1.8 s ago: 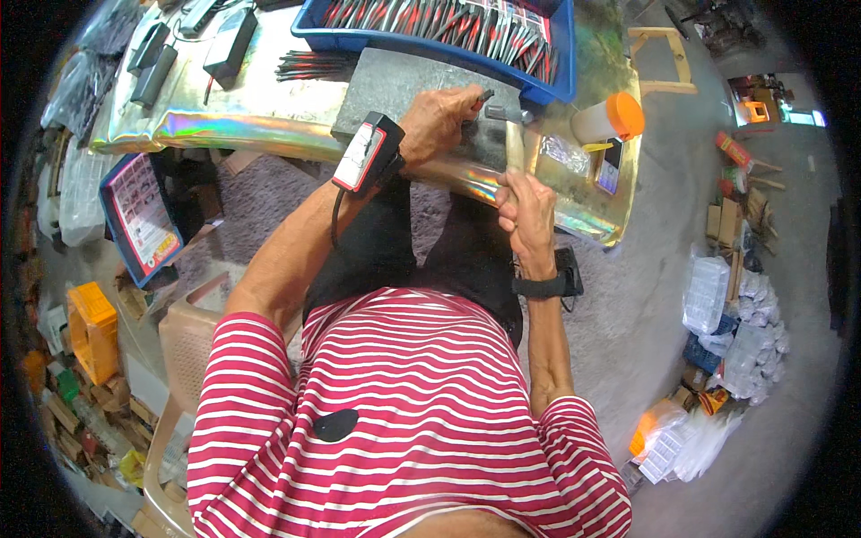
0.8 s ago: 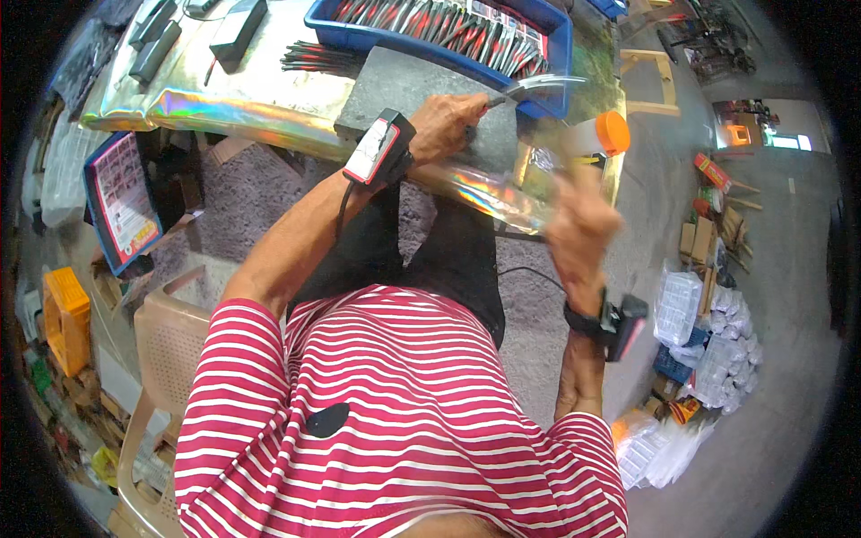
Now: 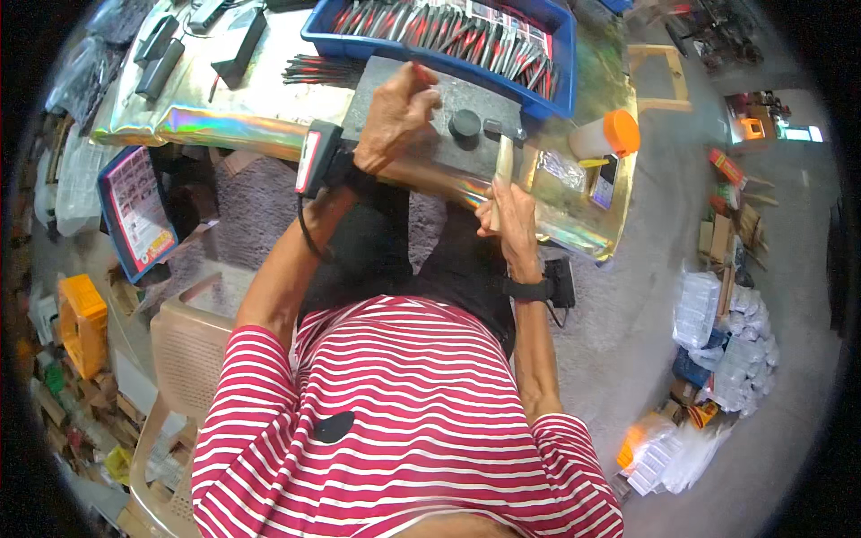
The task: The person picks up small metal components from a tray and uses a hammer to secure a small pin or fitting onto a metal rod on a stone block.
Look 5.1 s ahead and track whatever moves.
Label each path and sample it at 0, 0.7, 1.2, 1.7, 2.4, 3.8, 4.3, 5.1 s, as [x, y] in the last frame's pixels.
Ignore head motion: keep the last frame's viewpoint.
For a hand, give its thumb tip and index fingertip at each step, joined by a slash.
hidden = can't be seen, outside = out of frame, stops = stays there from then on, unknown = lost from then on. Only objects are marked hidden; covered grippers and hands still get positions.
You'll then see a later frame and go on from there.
red and black metal rod: [417, 73] [430, 8] hidden hidden hidden hidden hidden hidden
red and black metal rod: hidden hidden hidden hidden hidden hidden [317, 68] [439, 107]
left hand: [435, 91]/[434, 82] [437, 31]/[423, 36] [380, 43]/[378, 39] [432, 36]/[423, 27] [274, 99]/[275, 89] [313, 88]/[316, 78] [311, 71]/[314, 63] [427, 112]/[433, 100]
right hand: [502, 175]/[490, 193] [523, 190]/[511, 210] [543, 192]/[537, 191] [540, 173]/[537, 173] [546, 171]/[546, 174] [542, 170]/[544, 173] [543, 172]/[545, 175] [560, 171]/[556, 175]

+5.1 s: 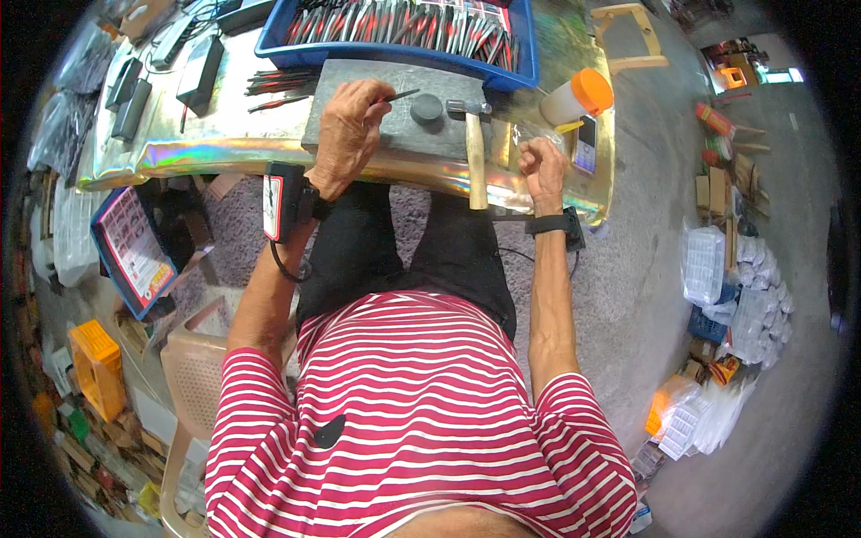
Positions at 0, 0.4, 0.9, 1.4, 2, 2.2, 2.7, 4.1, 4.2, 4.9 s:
red and black metal rod: [396, 97] [414, 106] [475, 109] [484, 112] [470, 124] [474, 136] [466, 134] [397, 114] stops
left hand: [385, 104]/[388, 91] [400, 112]/[406, 101] [466, 121]/[467, 112] [480, 124]/[471, 113] [480, 118]/[479, 130] [484, 128]/[480, 145] [452, 138]/[455, 127] [411, 111]/[429, 118] [413, 114]/[431, 121] [415, 118]/[433, 125]
right hand: [536, 141]/[533, 145] [535, 141]/[534, 144] [500, 140]/[505, 140] [486, 133]/[492, 130] [490, 129]/[493, 126] [499, 128]/[497, 131] [498, 126]/[495, 127] [459, 137]/[449, 125] [455, 139]/[451, 121] [452, 145]/[450, 126]

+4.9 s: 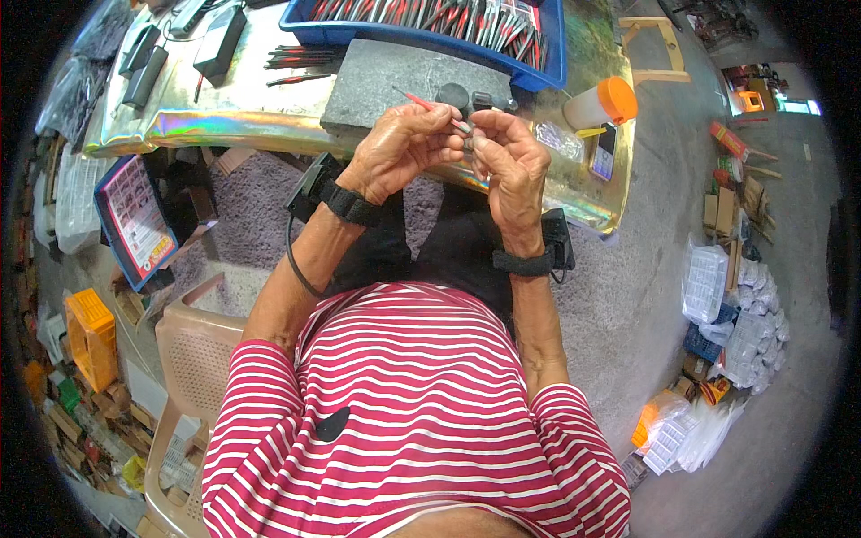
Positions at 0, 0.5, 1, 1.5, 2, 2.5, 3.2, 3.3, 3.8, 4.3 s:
wooden-handled hammer: [487, 105] [487, 105] [487, 105] [487, 105] [487, 105] [496, 138] [525, 127] [552, 118] [619, 104] [683, 126]
red and black metal rod: [425, 105] [426, 95] [443, 72] [446, 69] [447, 71] [465, 81] [475, 102] [475, 102] [482, 99] [483, 99]
left hand: [441, 106]/[458, 115] [454, 111]/[458, 114] [460, 89]/[461, 87] [462, 84]/[461, 85] [458, 87]/[456, 85] [460, 97]/[462, 93] [461, 115]/[466, 108] [462, 115]/[469, 106] stops
right hand: [478, 138]/[476, 118] [474, 133]/[477, 118] [480, 124]/[482, 108] [514, 163]/[512, 158] [509, 158]/[506, 160] [484, 161]/[484, 180] [531, 155]/[518, 165] [551, 157]/[544, 165] [610, 164]/[614, 154] [637, 177]/[638, 174]

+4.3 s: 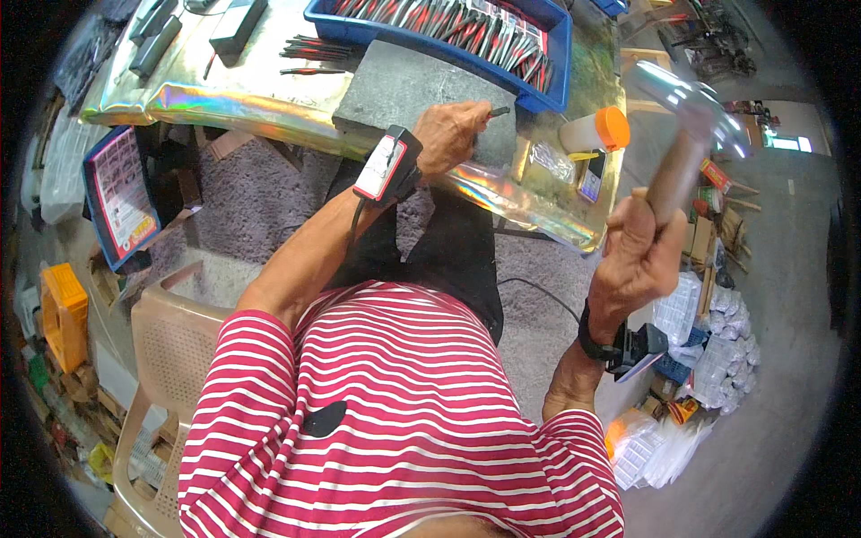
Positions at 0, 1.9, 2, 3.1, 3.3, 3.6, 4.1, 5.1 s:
wooden-handled hammer: [679, 161] [488, 139] [487, 140] [508, 155] stops
red and black metal rod: hidden hidden hidden [351, 100] [380, 114] [404, 114] [439, 107] [464, 139]
left hand: [474, 126]/[480, 118] [326, 18]/[329, 13] [317, 27]/[320, 22] [342, 101]/[344, 96] [365, 115]/[373, 108] [391, 111]/[403, 103] [432, 95]/[437, 92] [438, 144]/[442, 137]
right hand: [632, 200]/[632, 198] [491, 169]/[476, 183] [490, 168]/[476, 184] [528, 159]/[526, 158] [524, 152]/[525, 152] [520, 146]/[523, 149] [525, 146]/[527, 150] [508, 131]/[498, 130]

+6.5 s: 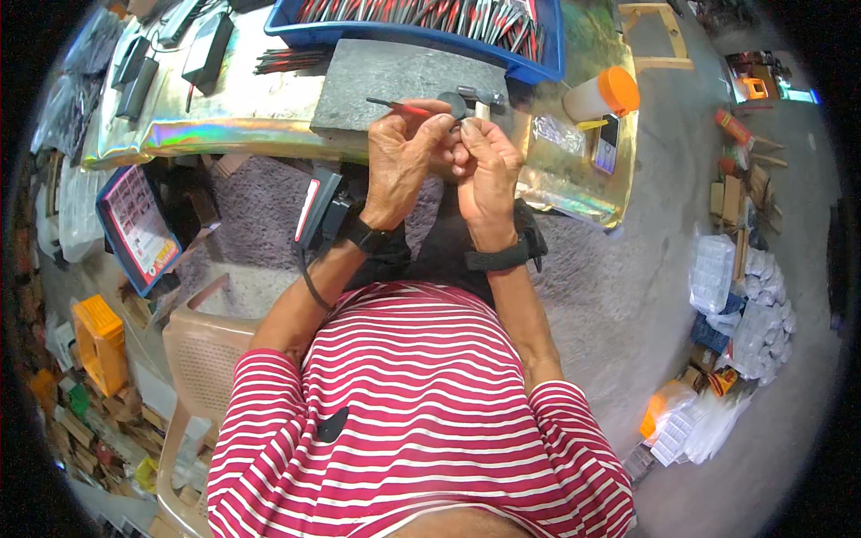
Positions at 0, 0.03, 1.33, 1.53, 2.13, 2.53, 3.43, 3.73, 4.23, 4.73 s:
wooden-handled hammer: [482, 110] [482, 110] [482, 110] [482, 110] [482, 139] [484, 139] [545, 126] [671, 117] [538, 129] [487, 136]
red and black metal rod: [408, 109] [408, 107] [430, 78] [428, 79] [448, 83] [466, 92] [479, 88] [477, 91] [482, 92] outside
left hand: [448, 118]/[451, 110] [449, 116]/[452, 110] [448, 95]/[448, 96] [446, 94]/[448, 95] [453, 102]/[456, 97] [449, 110]/[461, 100] [461, 104]/[467, 98] [462, 105]/[465, 97] [465, 112]/[471, 98] [376, 0]/[370, 5]
right hand: [473, 123]/[466, 125] [470, 122]/[463, 123] [523, 170]/[516, 158] [522, 173]/[517, 163] [488, 164]/[473, 174] [485, 157]/[472, 163] [561, 170]/[569, 166] [626, 176]/[637, 172] [535, 157]/[528, 173] [491, 149]/[475, 166]

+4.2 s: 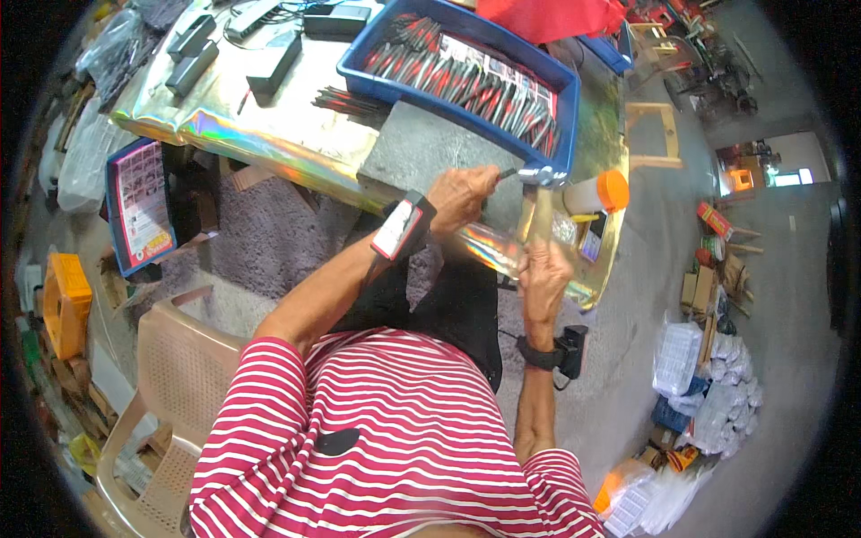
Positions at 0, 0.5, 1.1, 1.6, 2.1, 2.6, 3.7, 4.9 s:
wooden-handled hammer: [541, 215] [495, 214] [494, 217] [494, 222] [490, 220] stops
red and black metal rod: [499, 176] [430, 54] hidden hidden hidden hidden hidden hidden
red and black metal rod: hidden hidden hidden hidden hidden hidden [334, 142] [459, 206]
left hand: [482, 191]/[489, 180] [430, 73]/[423, 75] [419, 83]/[416, 82] [313, 137]/[316, 126] [331, 112]/[335, 86] [328, 113]/[337, 95] [322, 138]/[325, 130] [444, 215]/[447, 210]
right hand: [536, 239]/[527, 251] [497, 227]/[481, 239] [494, 230]/[476, 241] [510, 231]/[482, 245] [513, 244]/[498, 250] [541, 235]/[535, 237] [540, 227]/[540, 230] [538, 217]/[533, 213]

